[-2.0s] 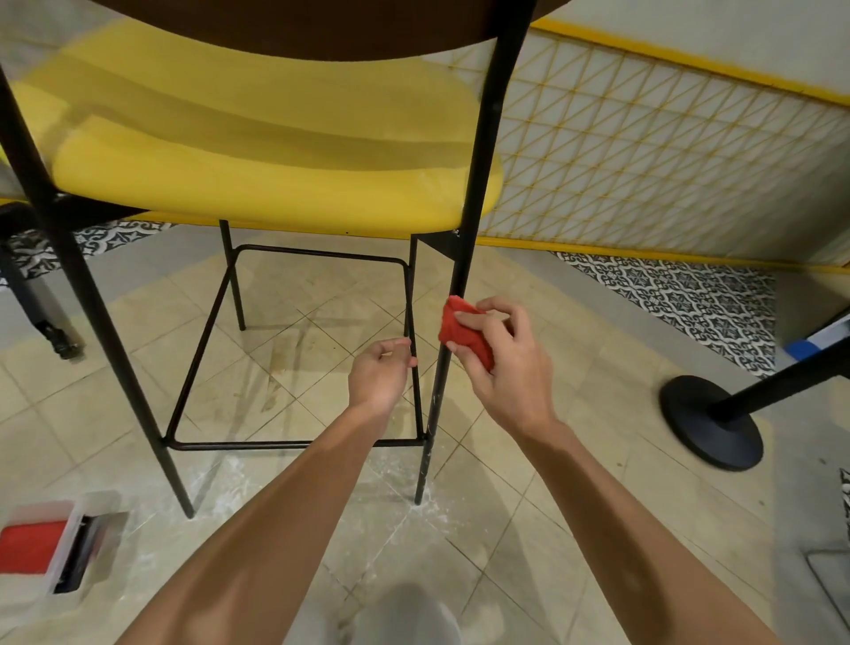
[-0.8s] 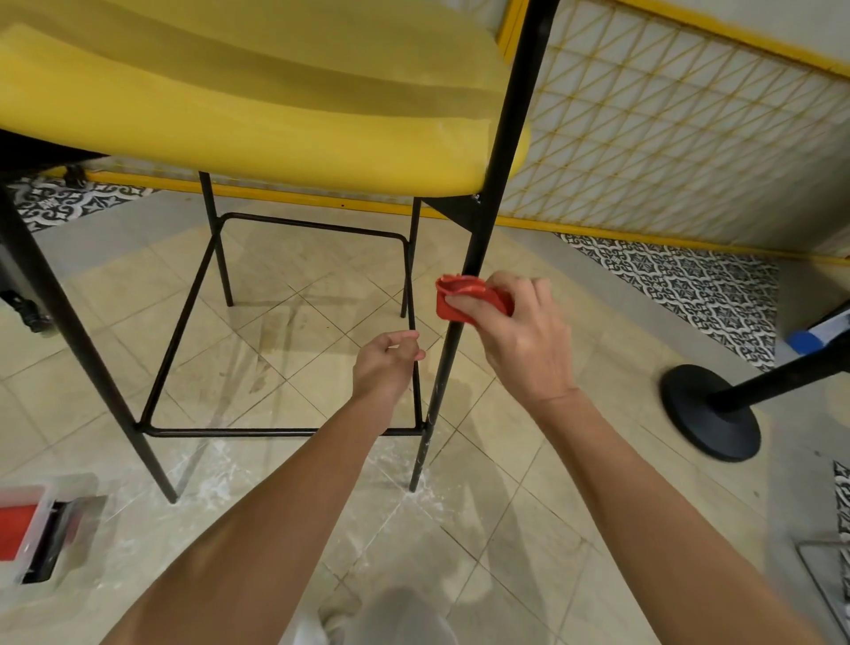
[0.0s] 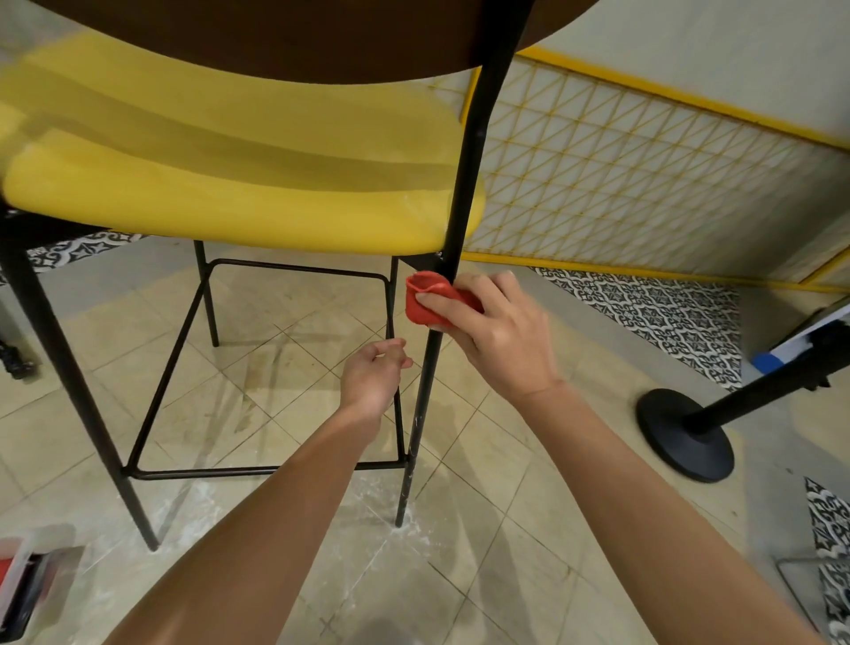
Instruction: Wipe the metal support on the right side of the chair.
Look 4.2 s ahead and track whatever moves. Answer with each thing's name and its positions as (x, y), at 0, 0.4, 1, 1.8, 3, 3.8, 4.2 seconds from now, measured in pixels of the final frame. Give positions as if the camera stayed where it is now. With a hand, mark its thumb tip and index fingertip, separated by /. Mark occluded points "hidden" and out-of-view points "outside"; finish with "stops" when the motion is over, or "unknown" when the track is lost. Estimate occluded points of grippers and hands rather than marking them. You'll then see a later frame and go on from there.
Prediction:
red cleaning cloth: (434, 299) (433, 352) (437, 345) (436, 386) (429, 425) (424, 460) (427, 460)
left hand: (394, 346)/(407, 337) (390, 344)/(403, 335) (384, 351)/(397, 342) (392, 365)/(399, 356) (383, 395)/(392, 389) (379, 418)/(387, 413) (390, 430)/(397, 422)
right hand: (437, 310)/(430, 288) (435, 364)/(427, 348) (436, 353)/(424, 339) (428, 395)/(424, 388) (412, 413)/(429, 393) (409, 447)/(422, 430) (413, 449)/(420, 434)

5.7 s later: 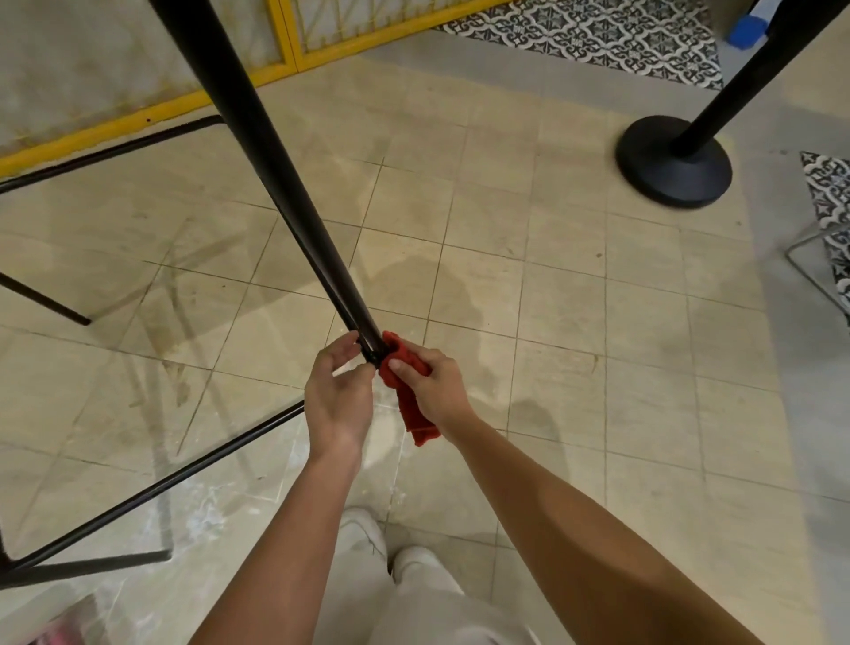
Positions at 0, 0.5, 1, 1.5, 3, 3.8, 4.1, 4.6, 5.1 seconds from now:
red cleaning cloth: (405, 376) (403, 369) (400, 374) (407, 378) (422, 396) (409, 389) (404, 383) (421, 416) (412, 419)
left hand: (373, 357)/(361, 331) (377, 358)/(375, 332) (352, 368)/(354, 351) (383, 399)/(387, 376) (384, 391)/(386, 371) (382, 389)/(383, 373) (380, 392)/(382, 374) (387, 397)/(394, 381) (395, 398)/(394, 385)
right hand: (386, 363)/(386, 341) (385, 369)/(386, 343) (385, 369)/(387, 343) (389, 373)/(390, 348) (417, 380)/(415, 365) (397, 389)/(401, 370) (393, 388)/(399, 367) (423, 395)/(420, 391) (409, 394)/(407, 389)

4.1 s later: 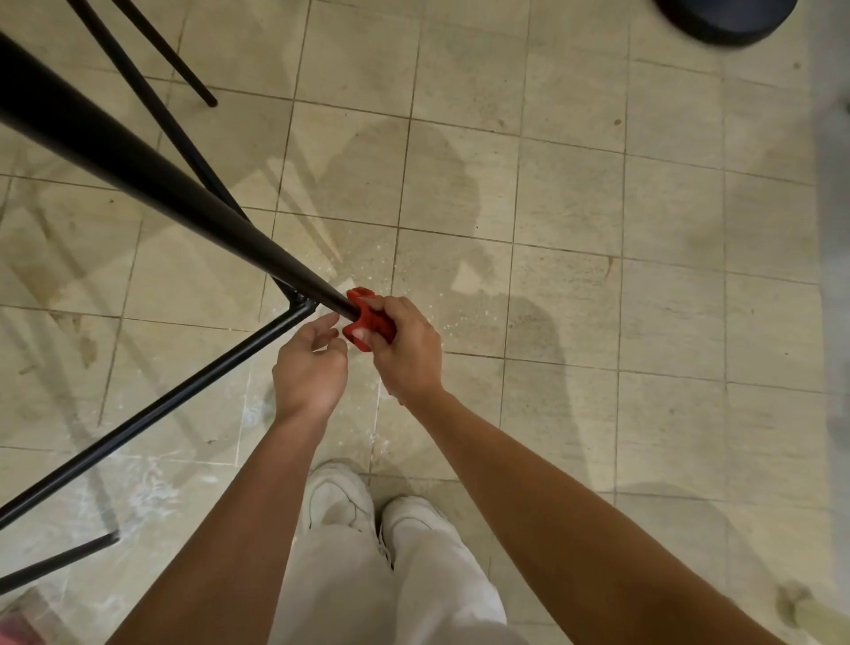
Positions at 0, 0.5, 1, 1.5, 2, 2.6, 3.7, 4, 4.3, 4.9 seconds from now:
red cleaning cloth: (368, 321) (399, 355) (386, 361) (371, 378) (386, 349) (363, 344) (386, 360) (391, 361) (393, 362) (404, 376)
left hand: (334, 337)/(335, 311) (346, 341)/(355, 318) (358, 341)/(356, 322) (347, 355)/(337, 346) (356, 324)/(354, 302) (326, 324)/(324, 290) (363, 333)/(361, 309) (371, 338)/(371, 316) (370, 343)/(368, 322) (392, 364)/(359, 339)
right hand: (353, 329)/(359, 299) (398, 329)/(395, 323) (379, 331)/(377, 324) (393, 357)/(382, 337) (412, 297)/(391, 304) (401, 274)/(370, 290) (419, 290)/(394, 304) (422, 300)/(399, 316) (414, 301)/(391, 315) (385, 356)/(394, 334)

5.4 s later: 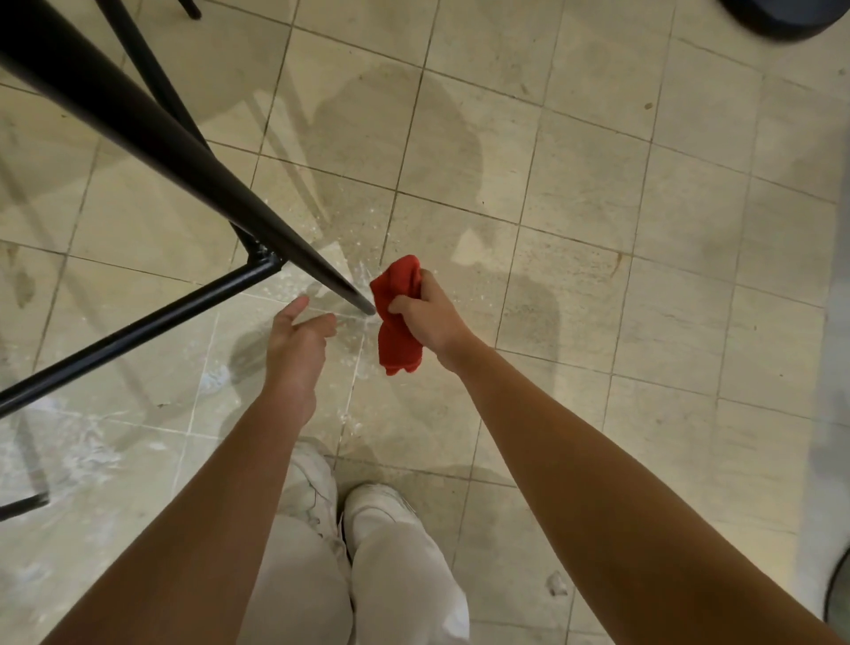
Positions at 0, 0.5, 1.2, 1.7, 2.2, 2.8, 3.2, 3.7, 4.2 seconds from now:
red cleaning cloth: (397, 315) (364, 321) (369, 324) (349, 349) (179, 271) (163, 311) (248, 290) (225, 229) (218, 214)
left hand: (337, 324)/(313, 293) (324, 318)/(310, 294) (349, 323)/(330, 301) (321, 341)/(322, 324) (100, 396)/(121, 327) outside outside (7, 340)/(20, 279) (63, 302)/(75, 233)
right hand: (393, 307)/(395, 283) (371, 312)/(365, 300) (360, 312)/(373, 293) (325, 316)/(325, 305) (201, 321)/(200, 190) (145, 326)/(220, 251) (253, 317)/(287, 268) (234, 231)/(273, 189) (238, 221)/(264, 181)

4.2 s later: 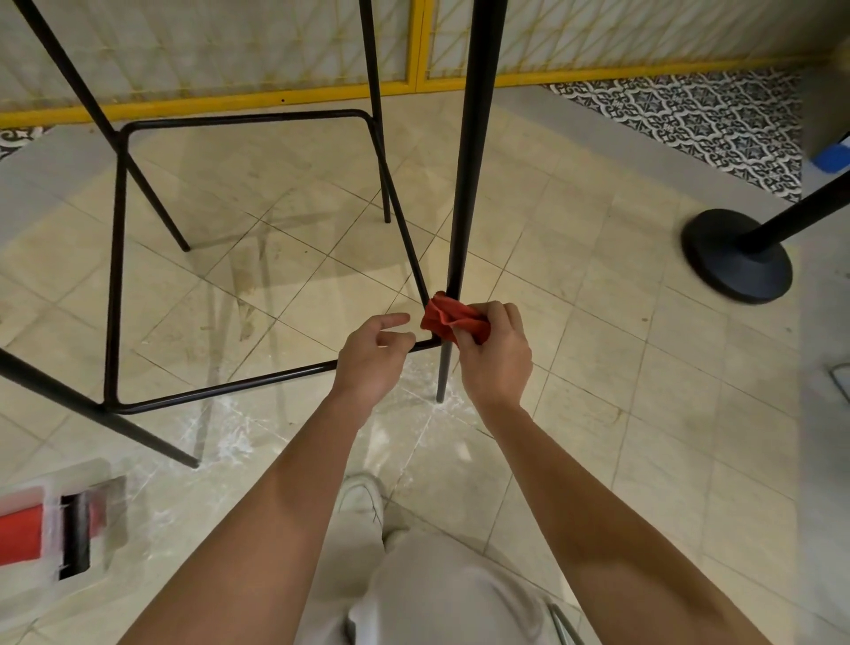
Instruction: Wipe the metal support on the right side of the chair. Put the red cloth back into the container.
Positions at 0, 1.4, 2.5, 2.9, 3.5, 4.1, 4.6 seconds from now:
red cleaning cloth: (452, 318) (336, 358) (48, 498) outside outside outside (4, 547)
left hand: (410, 330)/(411, 313) (293, 357)/(298, 340) outside/(8, 483) outside outside outside outside
right hand: (458, 321)/(468, 312) (352, 361)/(340, 331) (3, 501)/(40, 476) outside outside (30, 537)/(11, 516) (30, 536)/(17, 531)

